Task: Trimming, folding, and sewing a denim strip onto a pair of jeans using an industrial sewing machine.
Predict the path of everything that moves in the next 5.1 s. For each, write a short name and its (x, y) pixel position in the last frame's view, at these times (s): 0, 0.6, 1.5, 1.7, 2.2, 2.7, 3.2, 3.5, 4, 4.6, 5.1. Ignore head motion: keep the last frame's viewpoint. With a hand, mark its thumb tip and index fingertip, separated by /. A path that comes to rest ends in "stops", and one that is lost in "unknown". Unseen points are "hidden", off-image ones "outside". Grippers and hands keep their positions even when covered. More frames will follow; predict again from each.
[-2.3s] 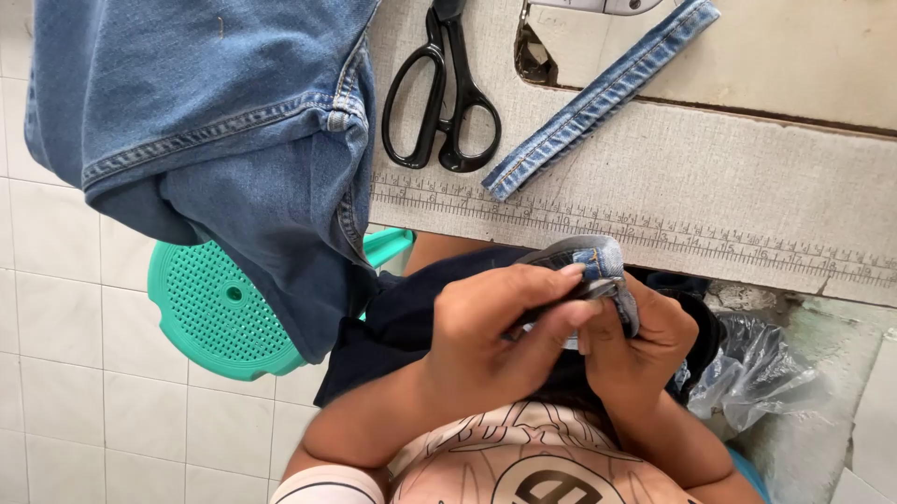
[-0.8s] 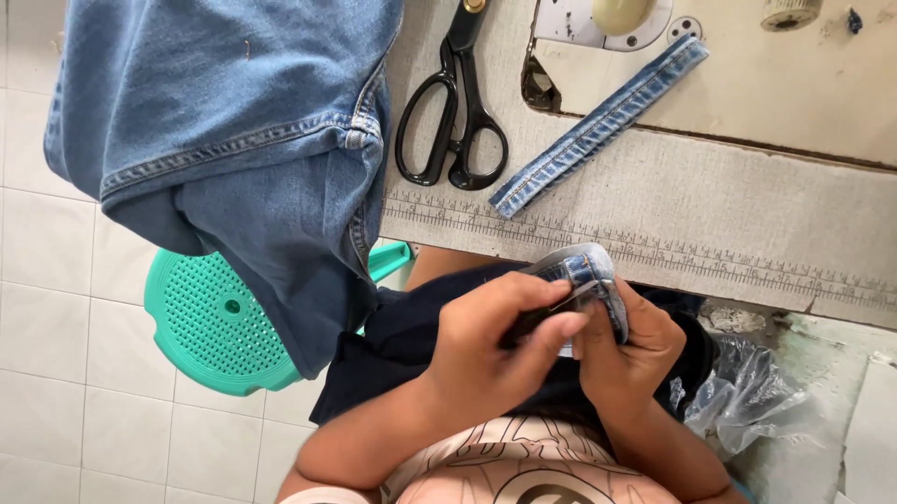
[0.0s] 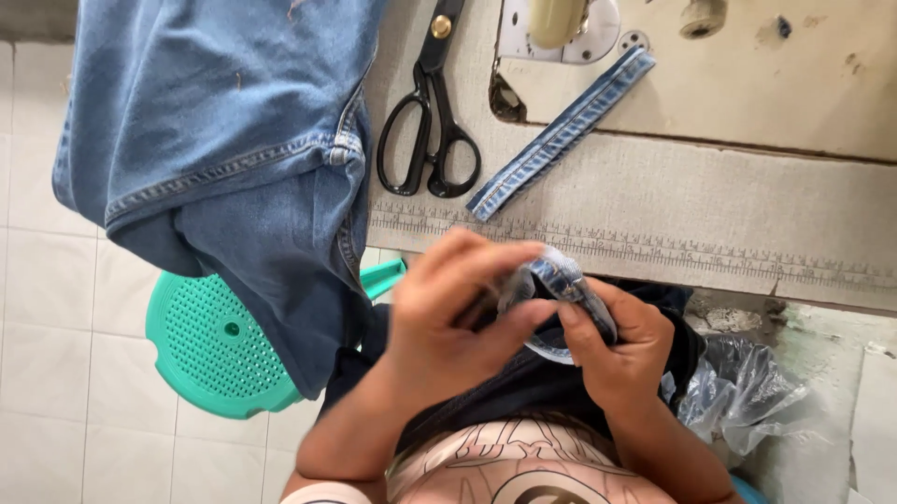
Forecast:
denim hem loop: (561, 283) (625, 293) (647, 283) (637, 280) (632, 269) (589, 266) (597, 222) (589, 226) (583, 252) (574, 274) (579, 277)
small black thread snips: (484, 311) (563, 312) (605, 297) (572, 282) (592, 280) (499, 222) (577, 231) (572, 244) (554, 264) (544, 283) (538, 278)
left hand: (551, 307)/(534, 247) (621, 312)/(602, 303) (613, 294)/(629, 269) (612, 267)/(616, 276) (582, 285)/(624, 255) (552, 244)/(558, 220) (573, 244)/(573, 242) (568, 259)/(560, 258) (562, 272)/(551, 257) (557, 288)/(544, 259) (554, 289)/(531, 254)
right hand: (566, 305)/(563, 281) (595, 344)/(598, 314) (632, 306)/(610, 321) (622, 308)/(609, 323) outside/(861, 354) (652, 267)/(642, 288) (633, 235)/(620, 213) (621, 245)/(605, 237) (605, 258)/(598, 260) (585, 303)/(572, 291) (592, 304)/(579, 286)

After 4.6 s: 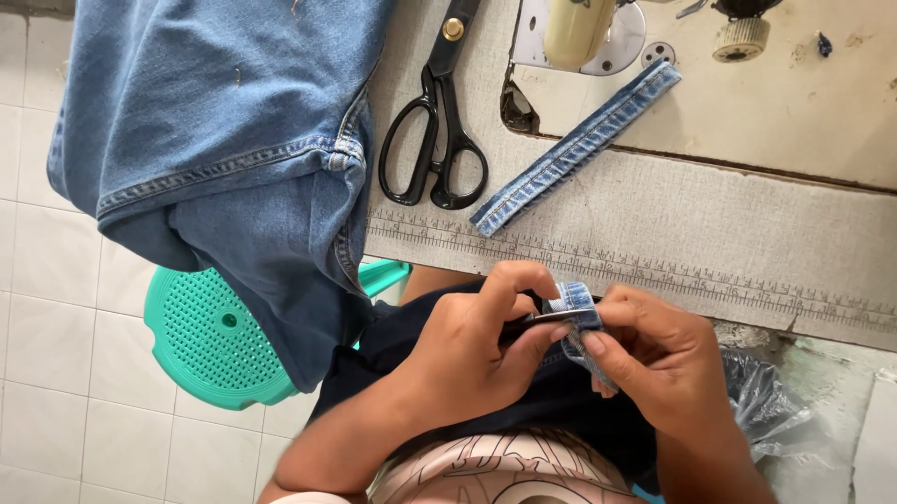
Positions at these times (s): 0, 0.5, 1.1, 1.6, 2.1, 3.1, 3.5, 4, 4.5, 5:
denim hem loop: (576, 309) (582, 313) (573, 322) (562, 320) (575, 328) (562, 335) (555, 332) (560, 326) (551, 334) (550, 335)
small black thread snips: (544, 319) (537, 313) (537, 332) (529, 335) (523, 333) (518, 340) (525, 347) (527, 342) (518, 347) (517, 347)
left hand: (557, 325)/(546, 294) (554, 325)/(531, 286) (549, 343)/(522, 294) (546, 343)/(544, 263) (538, 344)/(529, 272) (534, 349)/(511, 275) (540, 356)/(536, 267) (539, 354)/(531, 252) (532, 354)/(525, 267) (530, 359)/(525, 257)
right hand: (586, 340)/(574, 324) (594, 340)/(581, 320) (584, 359)/(569, 346) (573, 354)/(567, 342) (581, 368)/(575, 345) (576, 380)/(561, 356) (565, 371)/(554, 364) (569, 361)/(552, 357) (551, 373)/(537, 355) (560, 370)/(538, 357)

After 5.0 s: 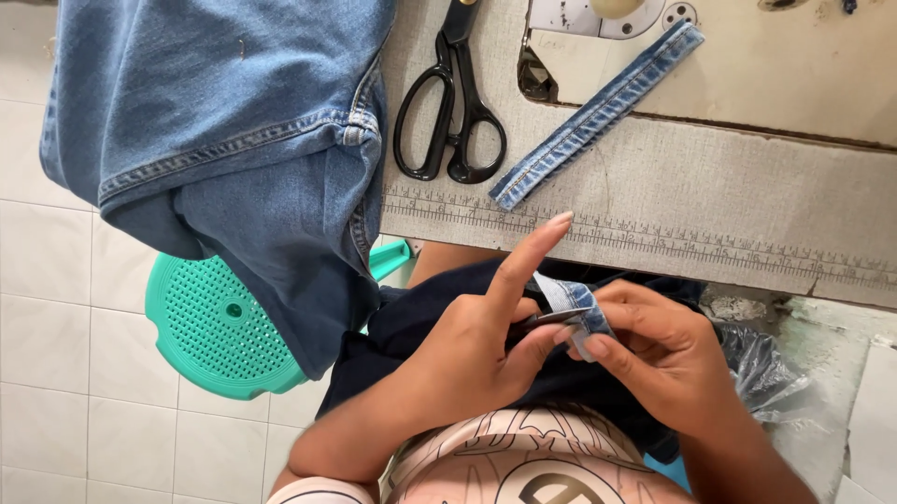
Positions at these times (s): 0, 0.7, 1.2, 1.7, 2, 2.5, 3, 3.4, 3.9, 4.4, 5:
left hand: (562, 330)/(556, 226) (558, 335)/(555, 240) (561, 335)/(549, 237) (551, 324)/(523, 229) (566, 333)/(551, 241) (567, 326)/(544, 232) (565, 344)/(579, 261) (564, 340)/(558, 240) (557, 342)/(560, 242) (555, 335)/(545, 228) (549, 322)/(526, 219)
right hand: (590, 340)/(565, 329) (568, 356)/(562, 339) (595, 342)/(580, 328) (597, 359)/(587, 320) (588, 344)/(582, 334) (602, 346)/(591, 323) (582, 355)/(581, 337) (594, 364)/(593, 357) (583, 353)/(579, 348) (585, 344)/(571, 325) (594, 355)/(575, 326)

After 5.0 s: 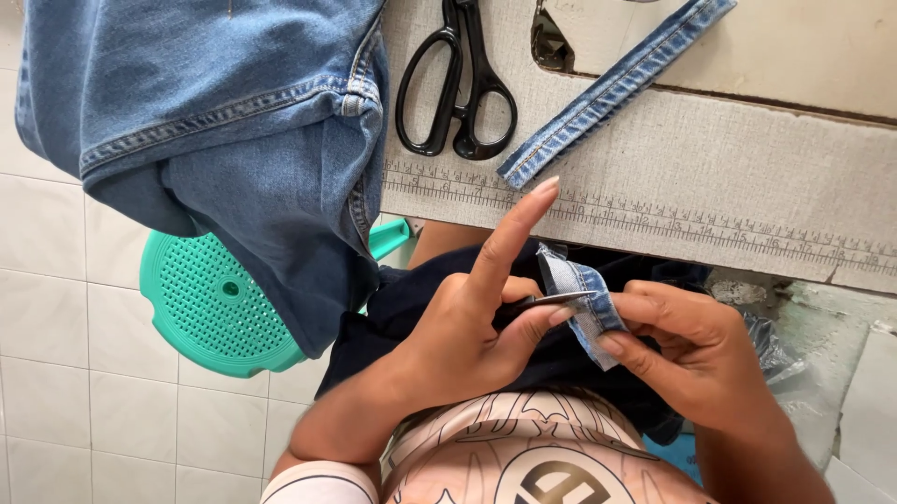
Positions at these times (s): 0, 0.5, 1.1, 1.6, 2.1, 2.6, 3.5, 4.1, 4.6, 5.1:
denim hem loop: (583, 298) (583, 293) (583, 291) (575, 300) (574, 294) (564, 298) (565, 303) (562, 299) (575, 297) (566, 279)
small black thread snips: (547, 300) (555, 303) (545, 295) (546, 313) (545, 312) (548, 318) (541, 321) (545, 317) (546, 312) (510, 265)
left hand: (561, 309)/(540, 199) (570, 314)/(562, 198) (562, 309)/(545, 196) (559, 321)/(543, 219) (559, 325)/(545, 219) (556, 328)/(554, 227) (552, 329)/(541, 228) (554, 327)/(540, 232) (556, 320)/(539, 217) (555, 294)/(504, 178)
right hand: (605, 343)/(586, 312) (604, 323)/(589, 308) (599, 336)/(582, 298) (594, 338)/(579, 322) (599, 330)/(585, 306) (577, 346)/(564, 316) (588, 350)/(570, 325) (572, 338)/(561, 325) (593, 343)/(578, 326) (568, 314)/(573, 284)

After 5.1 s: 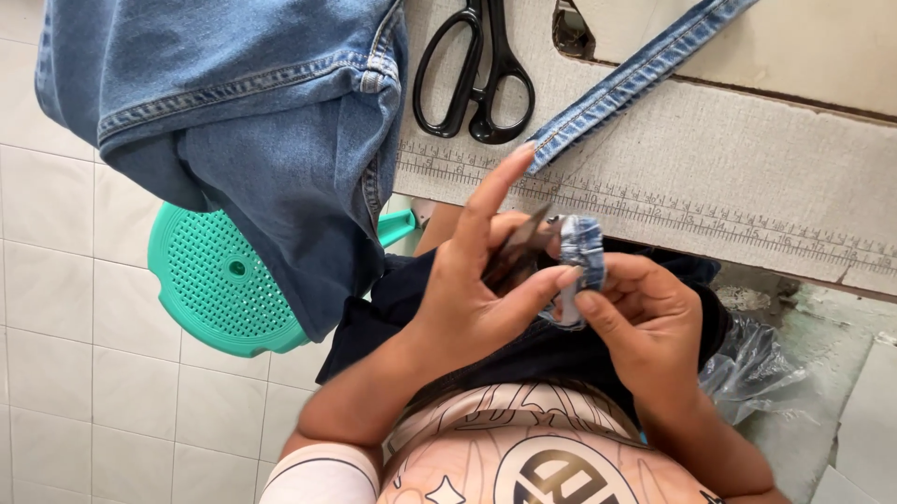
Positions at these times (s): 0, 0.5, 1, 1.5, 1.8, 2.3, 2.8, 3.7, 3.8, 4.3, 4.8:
denim hem loop: (579, 262) (589, 265) (596, 254) (604, 253) (615, 224) (606, 226) (603, 226) (599, 232) (601, 239) (604, 254) (588, 231)
small black thread snips: (524, 244) (577, 242) (574, 230) (572, 214) (583, 231) (604, 266) (603, 262) (576, 236) (566, 227) (576, 228) (605, 268)
left hand: (568, 273)/(523, 155) (584, 265)/(615, 158) (593, 265)/(604, 153) (581, 242)/(603, 145) (557, 252)/(600, 213) (598, 278)/(599, 241) (598, 274)/(600, 242) (567, 234)/(583, 222) (565, 226)/(573, 215) (605, 225)/(594, 226) (602, 286)/(590, 251)
right hand: (578, 299)/(584, 270) (586, 286)/(581, 289) (617, 265)/(613, 268) (617, 279)/(613, 280) (622, 255)/(627, 255) (623, 264)/(620, 256) (611, 263)/(617, 257) (601, 263)/(600, 262) (604, 273)/(604, 272) (626, 263)/(622, 285) (620, 252)/(603, 265)

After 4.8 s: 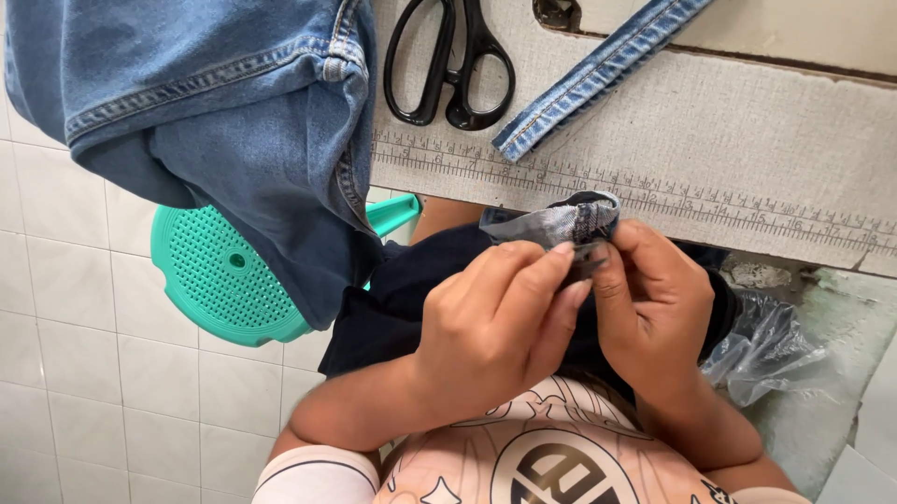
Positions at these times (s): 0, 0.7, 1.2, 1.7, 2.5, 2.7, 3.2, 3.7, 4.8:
denim hem loop: (568, 225) (561, 225) (557, 225) (552, 239) (543, 259) (577, 263) (575, 261) (578, 270) (576, 275)
small black thread snips: (582, 269) (565, 263) (561, 266) (522, 216) (488, 267) (517, 286) (518, 271) (536, 296) (536, 296)
left hand: (577, 289)/(566, 250) (558, 277)/(545, 254) (558, 278)/(543, 258) (530, 224)/(511, 233) (531, 265)/(512, 257) (538, 286)/(540, 273) (567, 269)/(548, 257) (525, 301)/(515, 299) (543, 306)/(514, 266)
right hand: (604, 246)/(588, 259) (597, 249)/(606, 295) (592, 252)/(591, 281) (504, 312)/(511, 305) (580, 303)/(556, 280) (582, 288)/(574, 270) (573, 312)/(556, 290) (588, 282)/(581, 270) (573, 319)/(561, 307)

